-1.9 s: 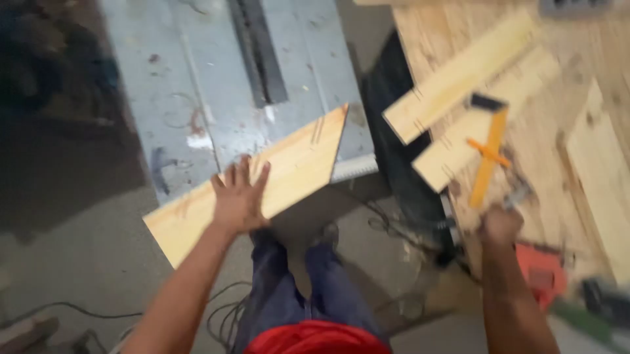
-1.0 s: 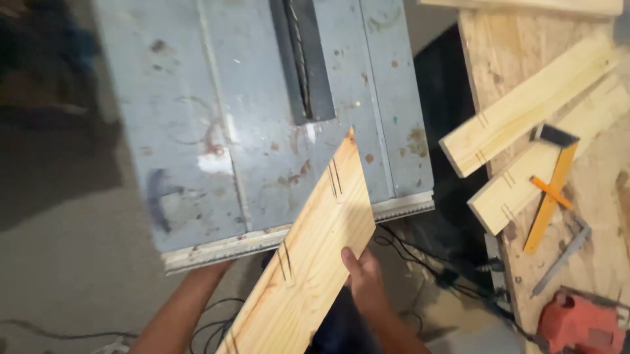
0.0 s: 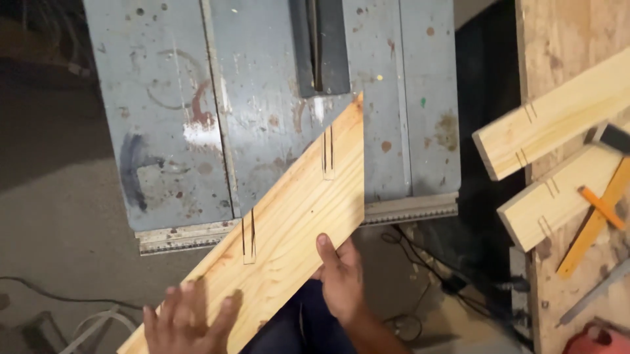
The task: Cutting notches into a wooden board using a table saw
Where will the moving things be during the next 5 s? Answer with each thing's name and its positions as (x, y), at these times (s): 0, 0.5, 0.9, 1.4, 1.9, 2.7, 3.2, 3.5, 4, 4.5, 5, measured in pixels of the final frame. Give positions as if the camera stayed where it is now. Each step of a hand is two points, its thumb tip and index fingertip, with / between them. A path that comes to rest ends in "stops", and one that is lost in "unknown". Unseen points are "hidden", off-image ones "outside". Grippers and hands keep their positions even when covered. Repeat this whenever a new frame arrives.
pine board with angled end and marked notches: (268, 246) (270, 233) (265, 214) (265, 202) (266, 196) (268, 195) (268, 190) (267, 188) (267, 183) (267, 179) (268, 173)
left hand: (241, 296)/(228, 297) (254, 333)/(241, 274) (264, 304)/(239, 258) (263, 301)/(237, 248) (258, 291)/(237, 242) (256, 287)/(236, 240) (263, 290)/(238, 235) (263, 286)/(239, 234) (258, 285)/(238, 230) (259, 279)/(236, 226) (262, 273)/(236, 222)
right hand: (323, 238)/(320, 220) (359, 192)/(372, 147) (341, 164)/(350, 126) (339, 151)/(352, 112) (341, 148)/(354, 110) (364, 179)/(351, 120) (362, 173)/(346, 127) (360, 172)/(346, 125) (361, 169)/(347, 121) (361, 167)/(346, 118) (359, 160)/(347, 113)

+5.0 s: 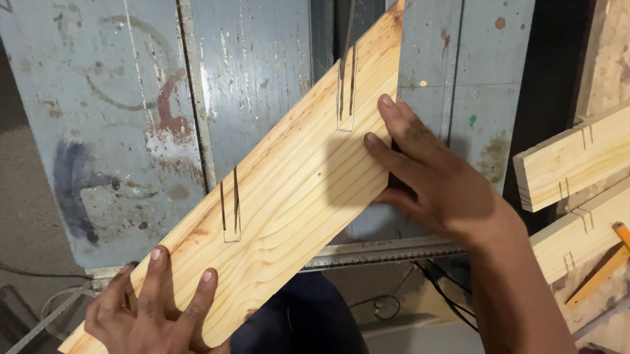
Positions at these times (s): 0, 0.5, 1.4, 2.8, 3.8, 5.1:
pine board with angled end and marked notches: (252, 209) (254, 204) (257, 218) (258, 200) (259, 189) (258, 185)
left hand: (241, 336)/(208, 267) (244, 323)/(210, 262) (181, 291)/(213, 278) (232, 308)/(212, 262) (245, 308)/(213, 252) (190, 271)/(212, 250)
right hand: (373, 196)/(367, 139) (372, 190)/(369, 131) (373, 205)/(371, 147) (373, 186)/(373, 125) (372, 174)/(374, 111) (375, 167)/(375, 105)

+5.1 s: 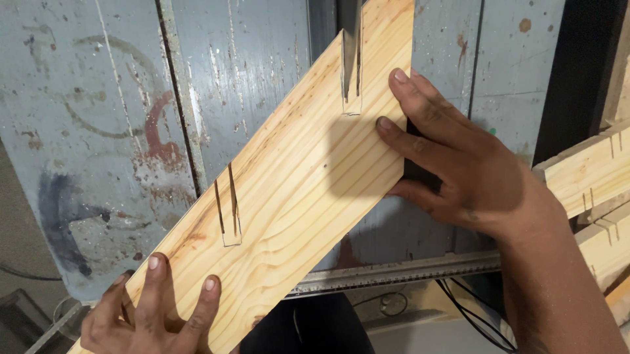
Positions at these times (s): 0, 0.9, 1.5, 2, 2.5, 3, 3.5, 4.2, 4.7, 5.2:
pine board with angled end and marked notches: (255, 209) (256, 211) (256, 265) (250, 267) (249, 266) (250, 262) (249, 259) (249, 255) (249, 251) (248, 246)
left hand: (186, 301)/(209, 279) (225, 328)/(210, 281) (193, 337)/(211, 328) (184, 332)/(207, 333) (190, 334)/(206, 330) (179, 332)/(203, 328) (192, 336)/(202, 327) (221, 348)/(201, 323) (202, 333)/(202, 321) (220, 339)/(200, 316)
right hand: (383, 187)/(381, 122) (379, 193)/(381, 128) (382, 252)/(374, 200) (377, 253)/(365, 200) (375, 252)/(367, 197) (374, 248)/(367, 192) (374, 240)/(366, 187) (375, 236)/(366, 180) (375, 232)/(367, 176) (376, 225)/(368, 168)

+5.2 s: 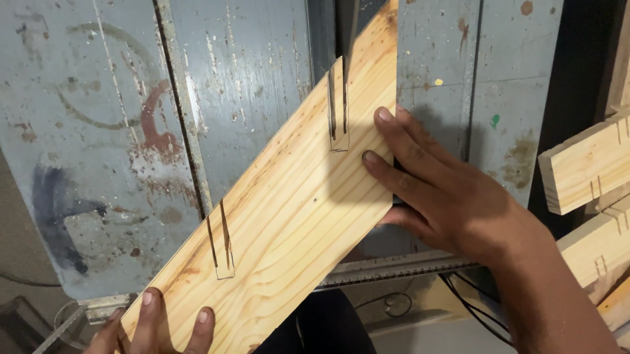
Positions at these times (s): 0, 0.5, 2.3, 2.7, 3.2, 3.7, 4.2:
pine board with angled end and marked notches: (249, 240) (249, 241) (247, 222) (247, 220) (246, 217) (245, 212) (246, 209)
right hand: (380, 217)/(371, 155) (383, 220)/(372, 160) (380, 199)/(371, 136) (379, 197)/(372, 130) (378, 194)/(372, 126) (378, 189)/(372, 121) (378, 188)/(373, 116)

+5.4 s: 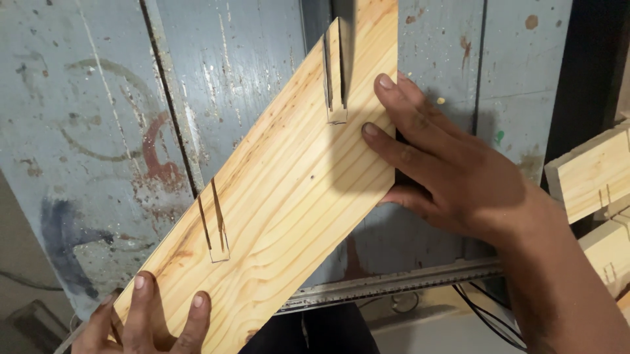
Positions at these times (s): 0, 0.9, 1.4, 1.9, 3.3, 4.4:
pine board with angled end and marked notches: (246, 222) (250, 243) (252, 243) (279, 318) (352, 194) (352, 175)
left hand: (168, 318)/(199, 297) (193, 332)/(207, 312) (189, 331)/(212, 313) unknown
right hand: (382, 197)/(369, 127) (380, 220)/(371, 169) (383, 217)/(371, 168) (400, 292)/(388, 247) (409, 240)/(430, 167) (404, 220)/(436, 143)

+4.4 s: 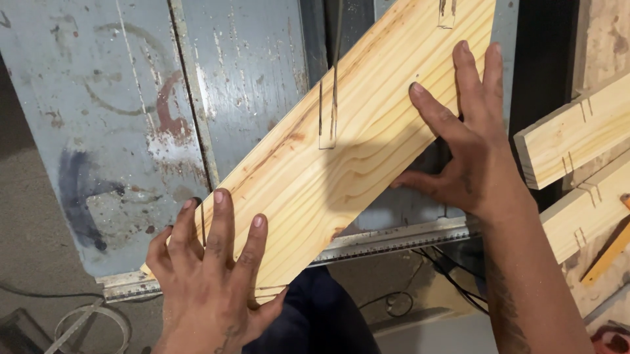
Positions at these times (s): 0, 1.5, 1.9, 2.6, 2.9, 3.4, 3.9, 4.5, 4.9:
pine board with angled end and marked notches: (345, 130) (348, 99) (349, 95) (350, 91) (349, 89) (349, 85) (349, 83) stops
left hand: (286, 286)/(258, 218) (302, 259)/(264, 194) (306, 256)/(265, 191) (308, 253)/(267, 189) (307, 252)/(267, 187) (306, 249)/(266, 184) (303, 244)/(265, 180) stops
right hand: (392, 178)/(415, 94) (398, 144)/(410, 70) (395, 142)/(413, 65) (387, 151)/(414, 56) (385, 150)/(412, 52) (387, 147)/(412, 50) (391, 144)/(413, 50) stops

